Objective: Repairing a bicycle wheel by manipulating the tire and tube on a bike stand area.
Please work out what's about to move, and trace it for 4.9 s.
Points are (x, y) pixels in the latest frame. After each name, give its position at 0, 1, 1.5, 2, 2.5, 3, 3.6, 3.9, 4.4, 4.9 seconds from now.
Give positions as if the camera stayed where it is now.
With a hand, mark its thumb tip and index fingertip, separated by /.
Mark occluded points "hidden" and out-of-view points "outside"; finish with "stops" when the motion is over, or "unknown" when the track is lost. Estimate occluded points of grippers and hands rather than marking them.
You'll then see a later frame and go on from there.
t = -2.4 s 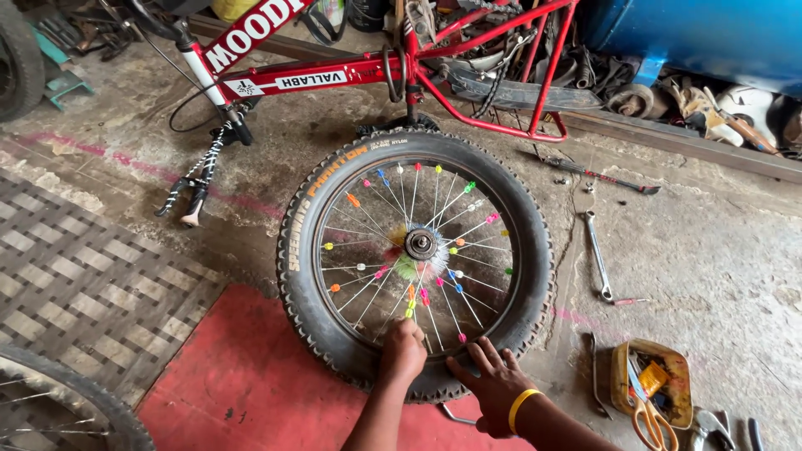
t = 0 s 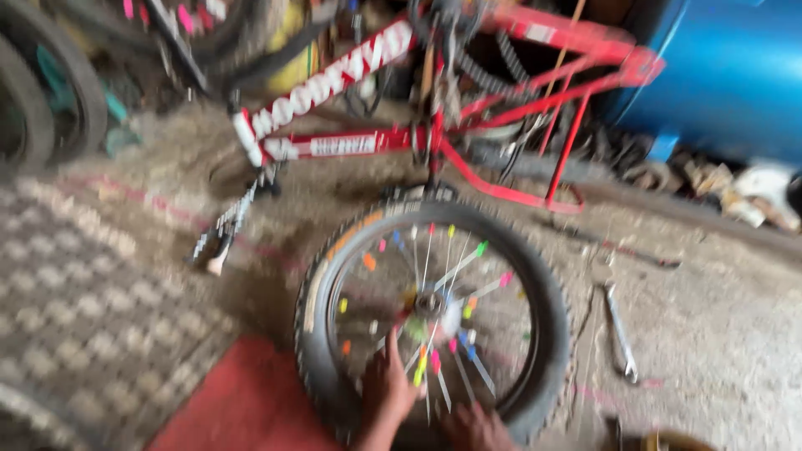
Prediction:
fat-tire bicycle wheel with colorful spoke beads: (431, 323) (439, 333) (444, 338) (444, 337) (443, 345) (438, 340) (435, 330) (437, 329) (430, 312) (416, 320)
gray rubber inner tube: hidden hidden hidden outside (452, 433) (463, 432) (461, 386) (461, 380) (441, 307) (458, 357)
left hand: (423, 390)/(390, 329) (427, 404)/(400, 338) (426, 409)/(402, 341) (423, 407)/(403, 338) (420, 407)/(405, 345) (457, 437)/(440, 418) (429, 377)/(421, 369) (433, 369)/(423, 362) (414, 287)/(408, 285) (443, 333)/(438, 326)
right hand: outside/(451, 446) outside/(447, 445) outside outside/(447, 446) (468, 394)/(464, 388) (488, 424)/(492, 405) outside/(474, 428) outside outside/(449, 441) outside

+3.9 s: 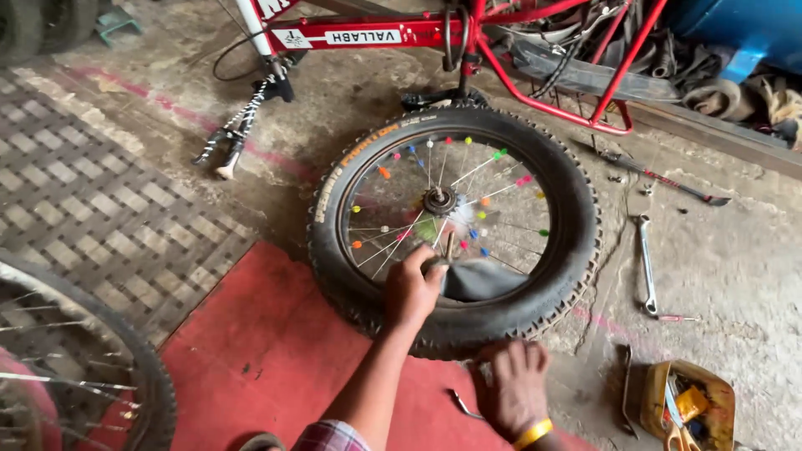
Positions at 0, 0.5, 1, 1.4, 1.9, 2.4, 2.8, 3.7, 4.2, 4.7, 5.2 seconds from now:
fat-tire bicycle wheel with colorful spoke beads: (451, 228) (448, 208) (432, 216) (435, 232) (447, 233) (441, 239) (441, 243) (440, 242) (438, 241) (439, 237) (443, 231)
gray rubber inner tube: (471, 278) (455, 197) (470, 249) (482, 292) (506, 306) (499, 301) (496, 302) (495, 302) (502, 304) (514, 313) (520, 320)
small metal valve pin: hidden hidden hidden hidden hidden hidden (495, 252) (494, 226) (499, 216) (538, 126) outside
left hand: (444, 266)/(434, 259) (430, 178)/(424, 175) (458, 228)/(452, 221) (476, 270)/(464, 252) (498, 277)/(483, 273) (494, 272)/(482, 267) (493, 269)/(483, 271) (490, 267)/(477, 271) (499, 259)/(480, 256) (516, 261)/(497, 262) (513, 278)/(495, 280)
right hand: (469, 368)/(482, 354) (454, 353)/(454, 334) (476, 370)/(474, 366) (584, 285)/(593, 286) (523, 232)/(513, 223) (507, 247)/(497, 237) (502, 247)/(488, 229) (499, 221)/(497, 227) (502, 218)/(514, 210) (543, 147)/(545, 120) unknown

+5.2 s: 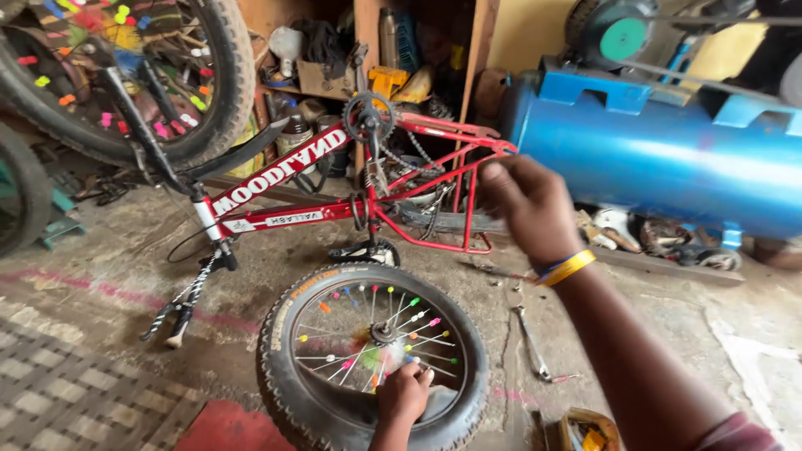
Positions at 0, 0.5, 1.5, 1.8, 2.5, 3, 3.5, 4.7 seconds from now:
gray rubber inner tube: (436, 400) (439, 402) (397, 401) stops
yellow plastic tub of small parts: (589, 432) (589, 432) (589, 432) (589, 432) (589, 432) (589, 432) (589, 432) (469, 322)
yellow-handled scissors with yellow packet: (591, 440) (591, 440) (591, 440) (591, 440) (591, 440) (591, 440) (591, 440) (481, 331)
small metal valve pin: (482, 169) (461, 190) (521, 249) hidden hidden hidden hidden hidden
left hand: (429, 375)/(418, 381) (441, 392)/(425, 396) (474, 355)/(465, 356) (586, 363)/(577, 356) (668, 292)/(659, 232) (646, 275)/(634, 235) (545, 296)/(533, 275) (469, 340)/(447, 328)
right hand: (483, 176)/(477, 183) (464, 198)/(462, 204) (524, 253)/(524, 250) (595, 282)/(599, 261) (757, 244)/outside (598, 370)/(604, 346) unknown

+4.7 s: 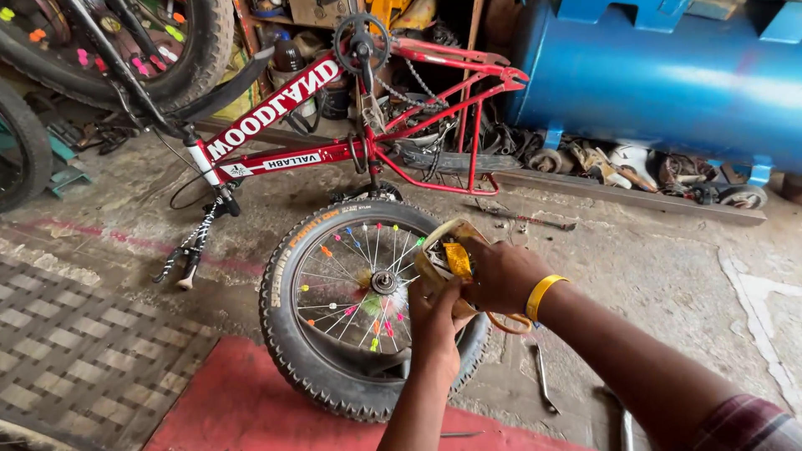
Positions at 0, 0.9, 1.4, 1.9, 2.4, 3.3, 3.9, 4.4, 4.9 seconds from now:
yellow plastic tub of small parts: (452, 266) (453, 254) (449, 250) (454, 258) (452, 253) (444, 251) (442, 246) (447, 250) (447, 251)
yellow-handled scissors with yellow packet: (470, 273) (484, 194) (461, 226) (460, 244) (514, 186) (479, 219) (495, 206) (470, 219) (495, 196)
left hand: (456, 283)/(437, 271) (442, 271)/(429, 252) (444, 267)/(430, 251) (450, 274)/(432, 254) (438, 269)/(425, 249) (434, 272)/(418, 250) stops
right hand: (463, 291)/(465, 244) (475, 212)/(482, 210) (456, 242)/(456, 225) (450, 260)/(457, 250) (487, 201)/(502, 195) (462, 238)/(470, 230) (476, 221)/(475, 223) (458, 234)/(460, 229) (467, 210)/(466, 210)

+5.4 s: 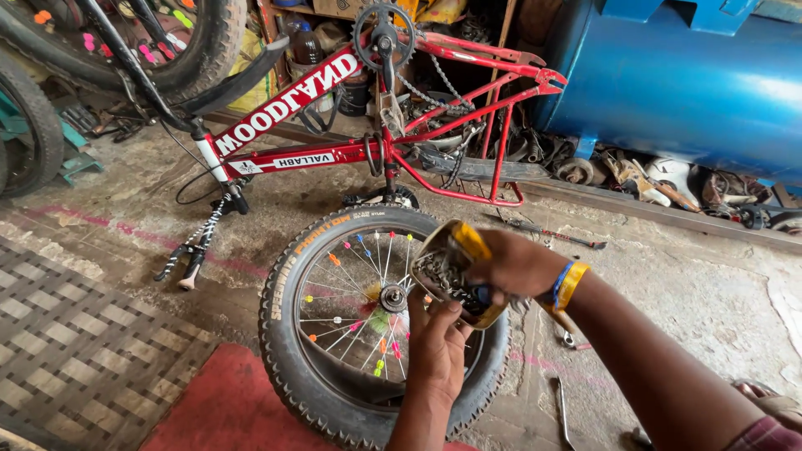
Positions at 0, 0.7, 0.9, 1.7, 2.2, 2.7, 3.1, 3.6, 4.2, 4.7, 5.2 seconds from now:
yellow plastic tub of small parts: (460, 273) (451, 265) (449, 267) (452, 269) (444, 269) (447, 274) (449, 275) (455, 275) (469, 299) (464, 281) (461, 281)
yellow-handled scissors with yellow packet: (486, 254) (474, 241) (485, 224) (485, 222) (454, 267) (463, 251) (458, 253) (496, 206) (461, 283) stops
left hand: (455, 305)/(434, 277) (446, 296)/(430, 269) (443, 296)/(425, 270) (445, 299)/(426, 276) (445, 302)/(427, 276) (444, 306)/(428, 273) (445, 309)/(428, 277) (445, 308)/(430, 281) (465, 319)/(449, 289) (464, 311)/(436, 278) (470, 310)/(437, 276)
right hand: (472, 279)/(470, 262) (463, 276)/(451, 253) (468, 260)/(468, 228) (475, 252)/(487, 232) (447, 289)/(457, 268) (458, 268)/(461, 247) (448, 284)/(462, 249) (460, 224)/(481, 240) (458, 262)/(463, 249) (476, 273)/(452, 262) (464, 254)/(445, 236)

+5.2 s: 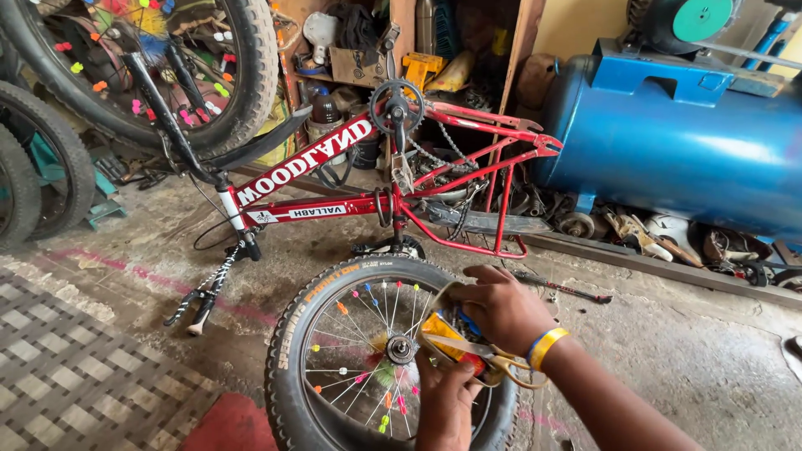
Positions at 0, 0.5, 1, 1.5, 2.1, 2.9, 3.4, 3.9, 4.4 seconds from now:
yellow plastic tub of small parts: (462, 336) (455, 328) (440, 329) (439, 328) (437, 327) (439, 328) (441, 324) (447, 319) (451, 322)
small metal valve pin: hidden (468, 266) (496, 203) (503, 178) (574, 137) (568, 137) (562, 142) (479, 239) hidden
left hand: (470, 365)/(438, 330) (459, 362)/(428, 331) (439, 353)/(408, 328) (438, 352)/(409, 328) (435, 350)/(409, 325) (437, 351)/(413, 327) (438, 347)/(413, 326) (440, 343)/(419, 322) (451, 349)/(424, 324)
right hand: (465, 308)/(446, 290) (474, 270)/(469, 265) (509, 204)/(501, 184) (517, 189)/(516, 168) (585, 159)/(603, 143) (582, 154)/(594, 145) (578, 154)/(591, 145) (476, 267)/(469, 257) (472, 304)/(462, 299)

